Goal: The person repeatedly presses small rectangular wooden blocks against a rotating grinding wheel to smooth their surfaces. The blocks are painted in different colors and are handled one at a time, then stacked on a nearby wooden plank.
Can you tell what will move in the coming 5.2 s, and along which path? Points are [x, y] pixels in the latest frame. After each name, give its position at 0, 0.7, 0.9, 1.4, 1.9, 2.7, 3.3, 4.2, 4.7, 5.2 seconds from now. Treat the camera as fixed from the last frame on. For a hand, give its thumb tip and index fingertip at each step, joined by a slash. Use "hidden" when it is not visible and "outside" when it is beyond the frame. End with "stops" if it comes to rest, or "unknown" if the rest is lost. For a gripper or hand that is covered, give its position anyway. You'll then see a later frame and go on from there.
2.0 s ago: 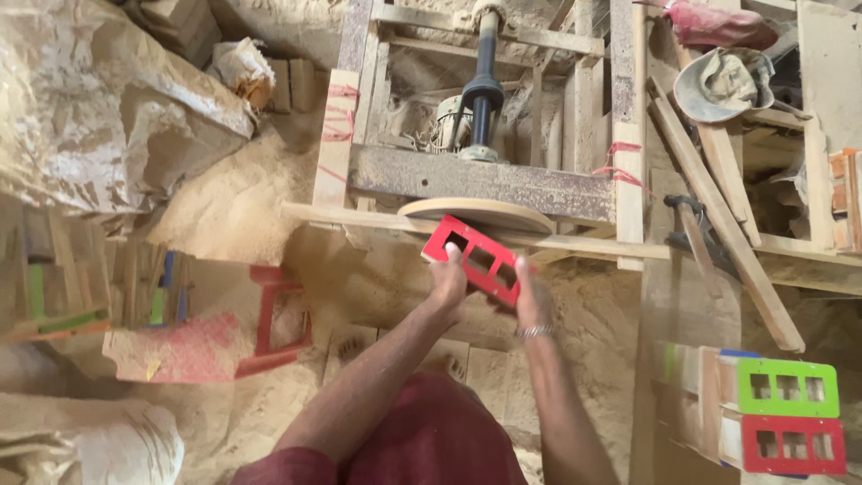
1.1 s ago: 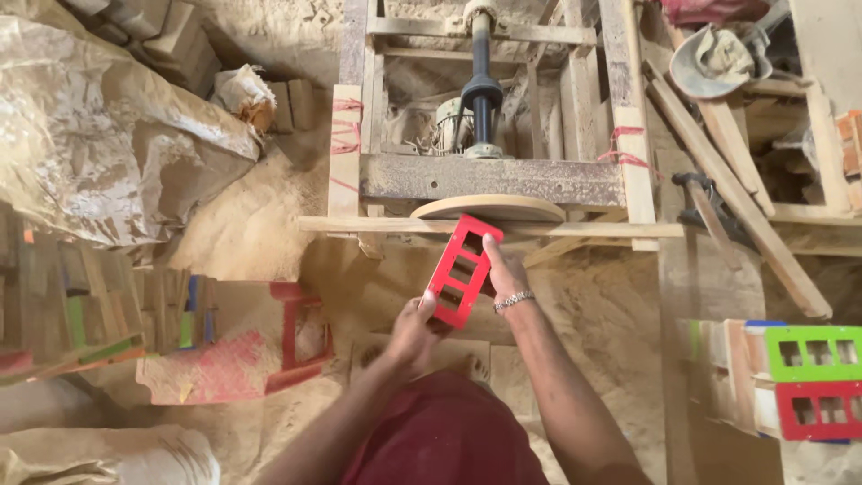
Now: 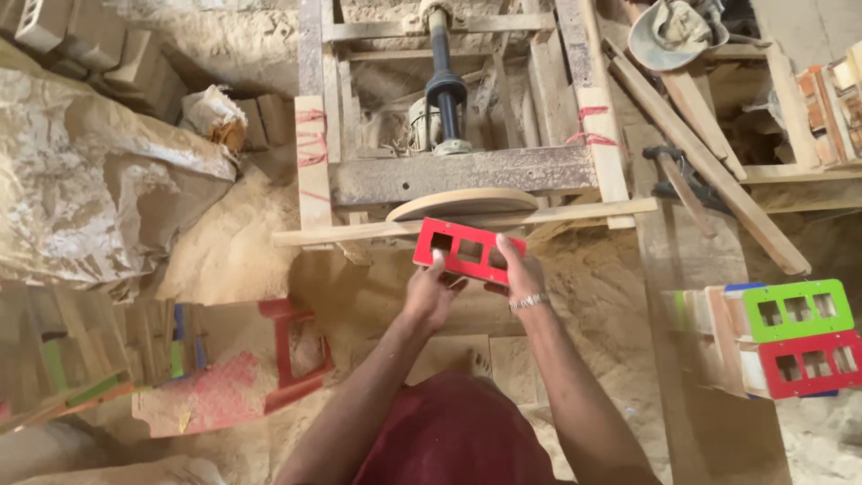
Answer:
red wooden block with three square holes: [469, 252] [472, 307] [457, 283] [424, 282] [503, 304] [693, 372] [437, 236] [585, 232] outside [845, 270]
left hand: [434, 253]/[442, 252] [449, 287]/[452, 268] [432, 284]/[431, 282] [396, 302]/[416, 306] [466, 334]/[458, 310] [587, 376]/[583, 334] [410, 239]/[416, 236] [536, 240]/[549, 239] [735, 421]/[723, 416] unknown
right hand: [499, 240]/[491, 245] [476, 299]/[481, 293] [471, 246]/[456, 257] [445, 242]/[447, 270] [528, 297]/[512, 284] [737, 413]/[686, 368] [474, 232]/[463, 237] [626, 236]/[602, 222] outside [771, 254]/[794, 244]

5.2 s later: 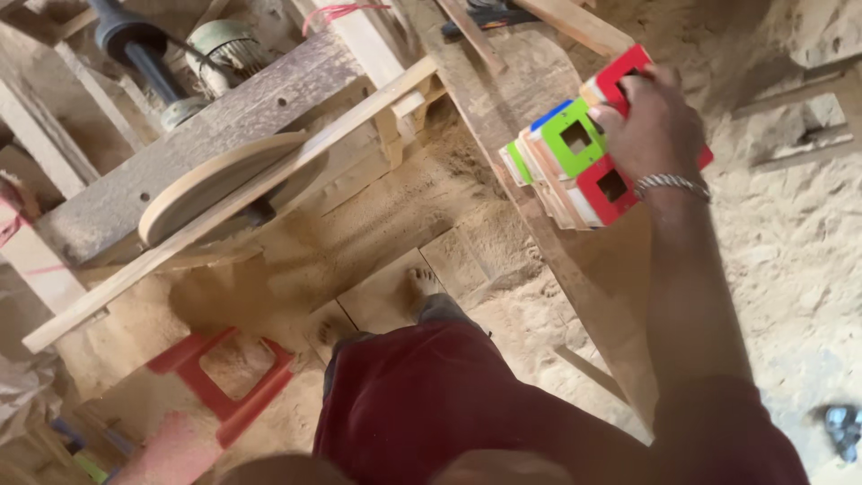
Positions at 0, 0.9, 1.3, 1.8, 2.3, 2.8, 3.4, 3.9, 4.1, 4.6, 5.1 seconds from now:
red wooden block with three square holes: [649, 115] hidden hidden [571, 213] stops
green wooden block with three square holes: hidden outside outside [78, 416] [235, 328] [155, 282] [292, 199] [256, 332] [227, 309] [268, 262] [312, 279]
right hand: [605, 106]/[630, 83] [321, 331]/[325, 312] [361, 307]/[364, 284] [237, 413]/[212, 349] [287, 314]/[284, 304] [209, 245]/[217, 271] [335, 166]/[332, 194] [279, 279]/[296, 264] [247, 281]/[257, 283] [285, 230]/[293, 246] [321, 237]/[335, 233]

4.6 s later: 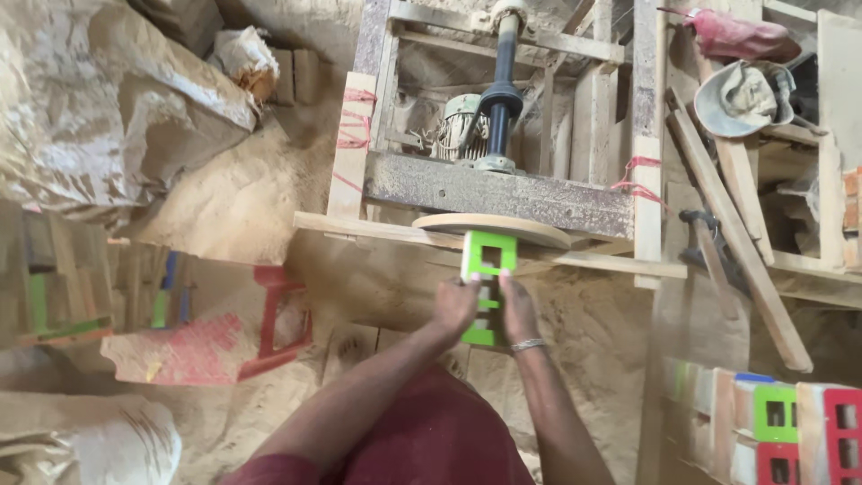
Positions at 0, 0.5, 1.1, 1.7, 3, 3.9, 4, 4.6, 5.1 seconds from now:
green wooden block with three square holes: [486, 287] [529, 331] [429, 252] [521, 258] [470, 283] [506, 318] [502, 295] [474, 286] [463, 310]
left hand: [477, 276]/[478, 290] [522, 312]/[529, 301] [416, 255]/[411, 240] [512, 266]/[492, 257] [460, 271]/[462, 281] [478, 300]/[481, 288] [470, 276]/[475, 267] [457, 248]/[466, 257] [462, 291]/[462, 289]
right hand: [507, 271]/[488, 281] [543, 302]/[535, 300] [481, 254]/[464, 279] [572, 259]/[552, 281] [486, 262]/[472, 272] [546, 304]/[529, 298] [551, 290]/[528, 288] [515, 306]/[477, 310] [504, 276]/[487, 274]

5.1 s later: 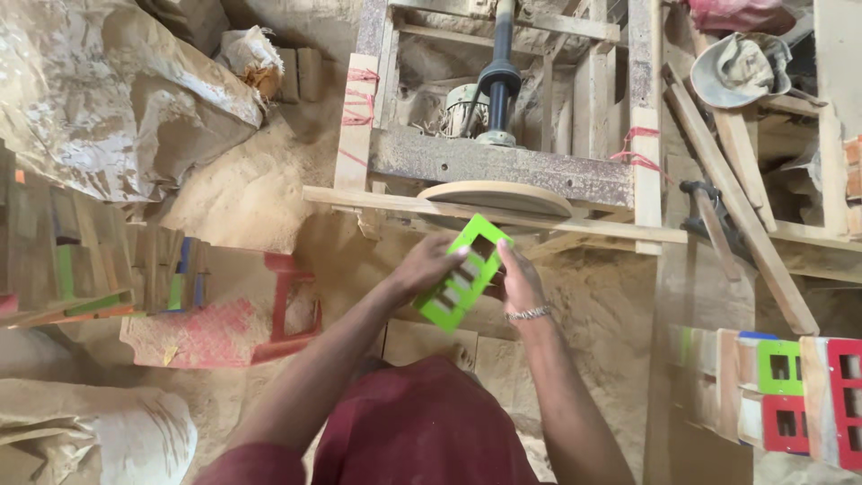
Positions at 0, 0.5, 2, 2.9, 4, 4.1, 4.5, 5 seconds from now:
green wooden block with three square holes: [463, 272] [460, 260] [470, 269] [443, 241] [777, 435] [795, 424] [793, 410] [826, 416]
left hand: [462, 255]/[463, 256] [428, 264]/[444, 276] [469, 244]/[475, 233] [408, 233]/[420, 242] [773, 474]/[750, 443] [784, 477]/[761, 449] [666, 410]/[643, 401] [425, 287]/[426, 288]
right hand: [504, 241]/[487, 241] [498, 225]/[487, 240] [504, 277]/[484, 278] [486, 215]/[466, 223] [764, 481]/[821, 452] [781, 479]/[833, 449] [823, 479]/[827, 429] [627, 368]/[647, 336]

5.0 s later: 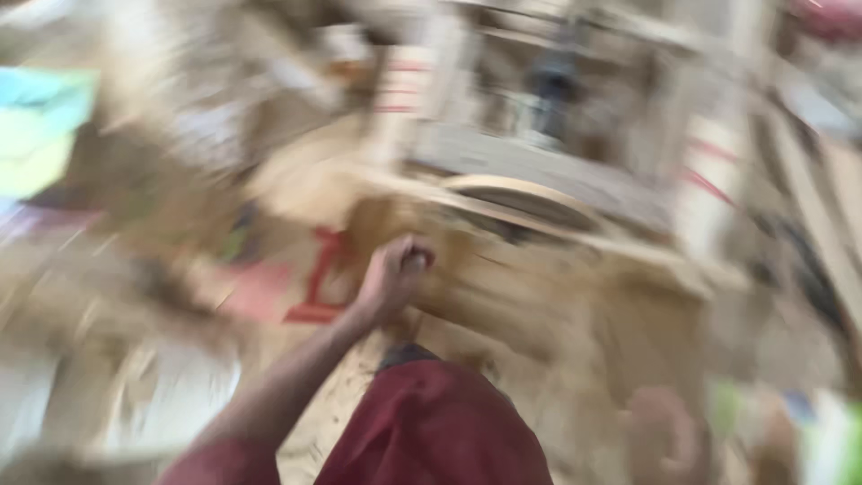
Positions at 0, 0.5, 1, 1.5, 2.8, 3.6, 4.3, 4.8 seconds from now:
green wooden block with three square holes: [27, 151] [38, 137] [157, 201] [474, 331] [561, 230] [461, 245] [552, 255] [451, 244]
left hand: [419, 261]/[421, 262] [148, 162]/[103, 149] [299, 255]/[269, 249] [441, 312]/[447, 305] [562, 250]/[560, 249] [466, 237]/[473, 251] [558, 255]/[551, 274] [454, 255]/[456, 239]
right hand: [621, 408]/[655, 382] [475, 329]/[487, 305] [405, 326]/[409, 293] [508, 361]/[502, 345] [630, 257]/[598, 268] [499, 242]/[490, 248] [589, 252]/[573, 261] [525, 268]/[514, 272]

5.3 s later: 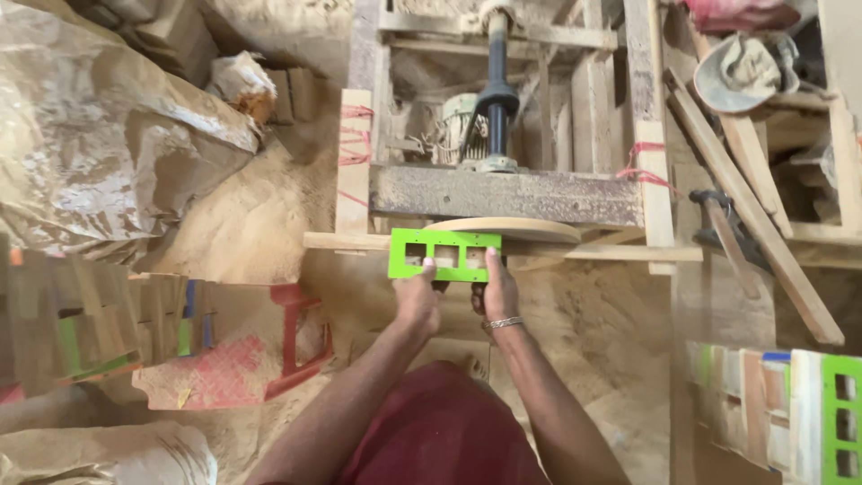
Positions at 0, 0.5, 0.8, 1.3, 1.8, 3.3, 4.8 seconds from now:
green wooden block with three square holes: [444, 256] [521, 247] [571, 293] [466, 287] [478, 278] [499, 263] [464, 283]
left hand: [430, 263]/[417, 245] [510, 251]/[487, 250] [536, 305]/[504, 279] [453, 272]/[459, 279] [466, 262]/[468, 276] [473, 248]/[475, 244] [432, 302]/[445, 302]
right hand: [494, 251]/[478, 276] [571, 241]/[552, 264] [608, 290]/[595, 285] [486, 265]/[471, 272] [494, 249]/[476, 266] [537, 256]/[527, 266] [499, 247]/[487, 257]

